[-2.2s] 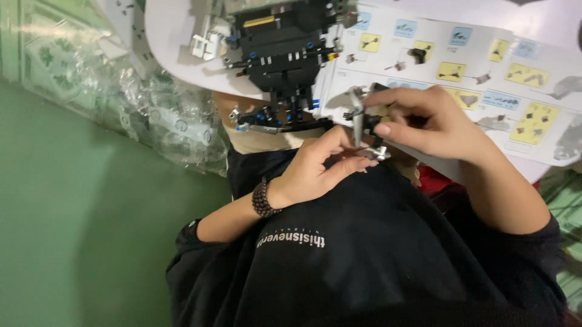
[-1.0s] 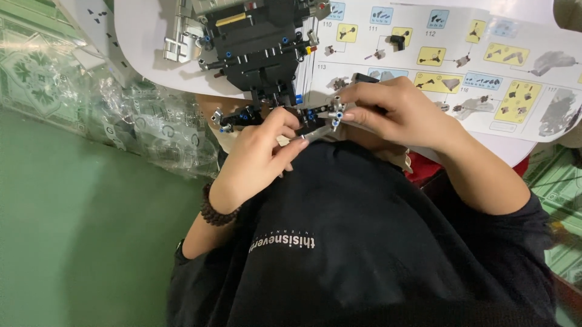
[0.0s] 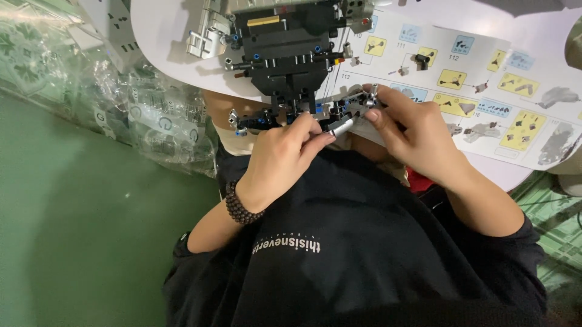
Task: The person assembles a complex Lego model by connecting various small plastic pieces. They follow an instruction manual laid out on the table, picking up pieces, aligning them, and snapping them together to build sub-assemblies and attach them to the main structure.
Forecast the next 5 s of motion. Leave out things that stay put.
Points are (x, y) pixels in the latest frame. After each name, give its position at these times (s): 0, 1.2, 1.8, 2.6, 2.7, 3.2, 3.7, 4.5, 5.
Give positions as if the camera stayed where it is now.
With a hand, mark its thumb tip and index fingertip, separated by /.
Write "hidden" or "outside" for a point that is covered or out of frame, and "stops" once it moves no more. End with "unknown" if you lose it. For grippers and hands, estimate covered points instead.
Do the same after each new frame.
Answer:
small black and silver Lego sub-assembly: (346, 114) (358, 121) (354, 122) (363, 144) (365, 146) (374, 154) (372, 145) (392, 161) (392, 156)
left hand: (330, 138)/(317, 135) (343, 152)/(335, 145) (333, 143)/(327, 139) (347, 152)/(351, 146) (350, 163)/(350, 149) (356, 160)/(363, 149) (362, 158)/(363, 142) (389, 192)/(390, 153) (397, 170)/(407, 143)
right hand: (368, 110)/(363, 93) (370, 133)/(363, 95) (376, 119)/(371, 103) (381, 131)/(369, 114) (377, 133)/(370, 116) (386, 140)/(375, 127) (389, 128)/(377, 116) (410, 148)/(392, 130) (399, 144)/(389, 130)

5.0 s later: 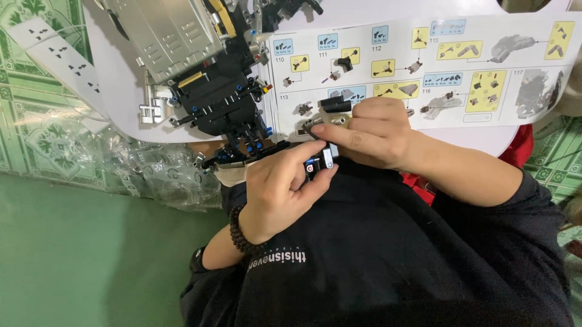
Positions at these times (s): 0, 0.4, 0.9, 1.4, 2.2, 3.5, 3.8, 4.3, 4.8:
small black and silver Lego sub-assembly: (322, 153) (313, 141) (302, 129) (300, 130) (296, 117) (318, 122) (306, 127) (298, 141) (290, 139)
large black and silver Lego model: (195, 64) (195, 64) (195, 64) (195, 64) (195, 64) (204, 67) (194, 77) (192, 72) (189, 72)
black and silver Lego sub-assembly with long curved bar: (227, 158) (227, 158) (227, 158) (227, 158) (227, 158) (218, 174) (206, 185) (192, 194) (192, 195)
left hand: (331, 163)/(323, 138) (318, 157)/(304, 126) (299, 150)/(294, 127) (283, 146)/(291, 127) (181, 160)/(194, 151) (252, 170)/(266, 156) (268, 176)/(260, 158) (253, 192)/(257, 164) (244, 197)/(258, 160)
right hand: (330, 138)/(312, 130) (326, 127)/(313, 116) (316, 138)/(314, 77) (316, 148)/(309, 118) (307, 133)/(310, 111) (339, 128)/(325, 112) (325, 134)/(315, 118) (323, 155)/(309, 134) (318, 148)/(310, 138)

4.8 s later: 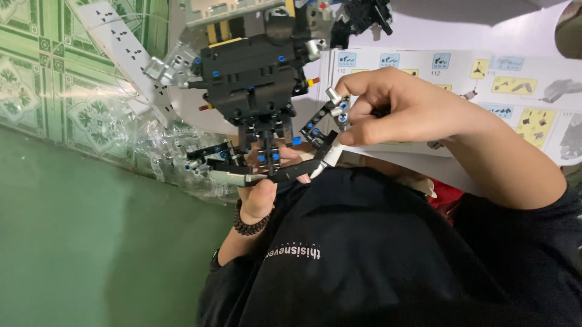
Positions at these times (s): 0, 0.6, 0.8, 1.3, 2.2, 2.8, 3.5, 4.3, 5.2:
small black and silver Lego sub-assembly: (326, 129) (328, 124) (334, 124) (332, 136) (334, 141) (344, 135) (355, 133) (362, 89) (367, 85)
large black and silver Lego model: (247, 53) (252, 46) (249, 47) (245, 49) (257, 50) (261, 50) (252, 47) (239, 32) (236, 37)
black and silver Lego sub-assembly with long curved bar: (226, 167) (224, 165) (223, 165) (221, 166) (241, 169) (240, 171) (240, 170) (249, 156) (250, 155)
left hand: (271, 180)/(289, 150) (276, 181)/(301, 152) (273, 182)/(300, 154) (266, 178)/(289, 158) (290, 176)/(310, 179) (288, 185)/(307, 200) (285, 176)/(289, 153) (271, 152)/(303, 164) (270, 148)/(295, 137)
right hand: (352, 142)/(346, 131) (350, 139)/(341, 118) (354, 141)/(348, 121) (357, 153)/(351, 134) (349, 146)/(328, 135) (360, 137)/(341, 127) (396, 129)/(362, 124) (384, 101)/(375, 79) (413, 105)/(404, 58)

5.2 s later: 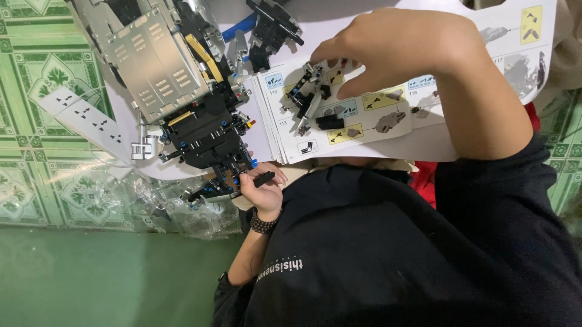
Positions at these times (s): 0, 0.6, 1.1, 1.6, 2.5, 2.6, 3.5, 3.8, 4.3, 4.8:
large black and silver Lego model: (171, 86) (160, 81) (183, 79) (200, 75) (177, 75) (185, 75) (204, 75) (201, 76) (201, 70) (194, 70)
black and silver Lego sub-assembly with long curved bar: (216, 190) (205, 196) (218, 198) (250, 179) (228, 173) (228, 173) (218, 178) (219, 178) (218, 176) (204, 151)
left hand: (240, 174)/(261, 156) (223, 184)/(243, 149) (232, 206)/(250, 150) (281, 184)/(265, 148) (228, 168)/(228, 168) (229, 169)/(228, 166) (220, 182)/(228, 157) (224, 191)/(221, 163) (220, 188)/(214, 157) (209, 154)/(192, 140)
right hand: (348, 95)/(325, 55) (512, 320)/(428, 310) (418, 274)/(416, 273) (272, 162)/(270, 152) (252, 149)/(243, 149) (255, 153)/(246, 154) (266, 162)/(257, 168) (266, 160)/(261, 168) (251, 159)/(249, 164) (243, 140)/(248, 164)

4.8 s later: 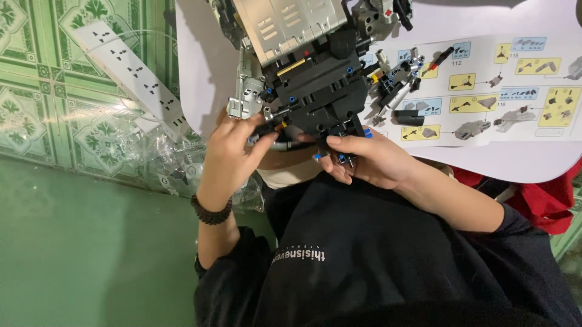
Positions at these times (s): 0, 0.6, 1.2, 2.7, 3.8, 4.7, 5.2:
black and silver Lego sub-assembly with long curved bar: (270, 133) (274, 134) (274, 134) (281, 171) (289, 171) (304, 172) (343, 170)
left hand: (272, 136)/(260, 117) (318, 161)/(317, 150) (262, 138)/(257, 130) (271, 163)/(273, 150) (276, 163)/(281, 151) (288, 175)/(297, 178) (333, 181)/(346, 195)
right hand: (331, 134)/(327, 160) (329, 146)/(337, 174) (330, 143)/(331, 160) (327, 152)/(327, 165) (322, 155)/(308, 159) (322, 163)/(299, 192) (386, 208)/(379, 173)

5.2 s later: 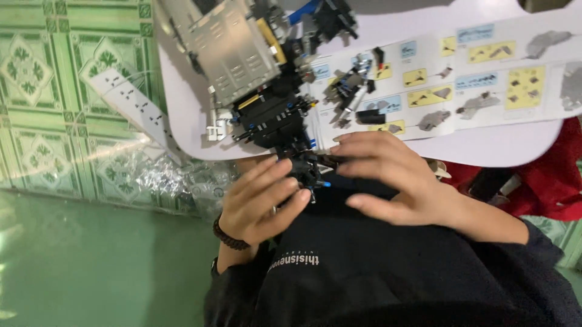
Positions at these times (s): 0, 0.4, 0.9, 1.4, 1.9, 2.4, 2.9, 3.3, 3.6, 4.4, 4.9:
black and silver Lego sub-assembly with long curved bar: (305, 171) (335, 174) (344, 167) (350, 163) (350, 146) (351, 146) (354, 158) (358, 186) (377, 291) (368, 299) (348, 229)
left hand: (300, 183)/(312, 194) (310, 197)/(327, 216) (293, 187)/(313, 167) (346, 182)/(330, 163) (341, 161)/(333, 134) (342, 162)/(333, 135) (339, 172)/(337, 145) (337, 205)/(339, 170) (371, 301)/(395, 277) (365, 304)/(383, 290) (354, 247)/(373, 231)
right hand: (350, 201)/(337, 169) (349, 186)/(346, 181) (365, 180)/(354, 183) (364, 182)/(353, 182) (351, 159)/(352, 160) (343, 165)/(352, 164) (358, 175)/(362, 172) (404, 218)/(397, 207) (487, 310)/(482, 315) (419, 302)/(443, 319) (378, 263)/(390, 270)

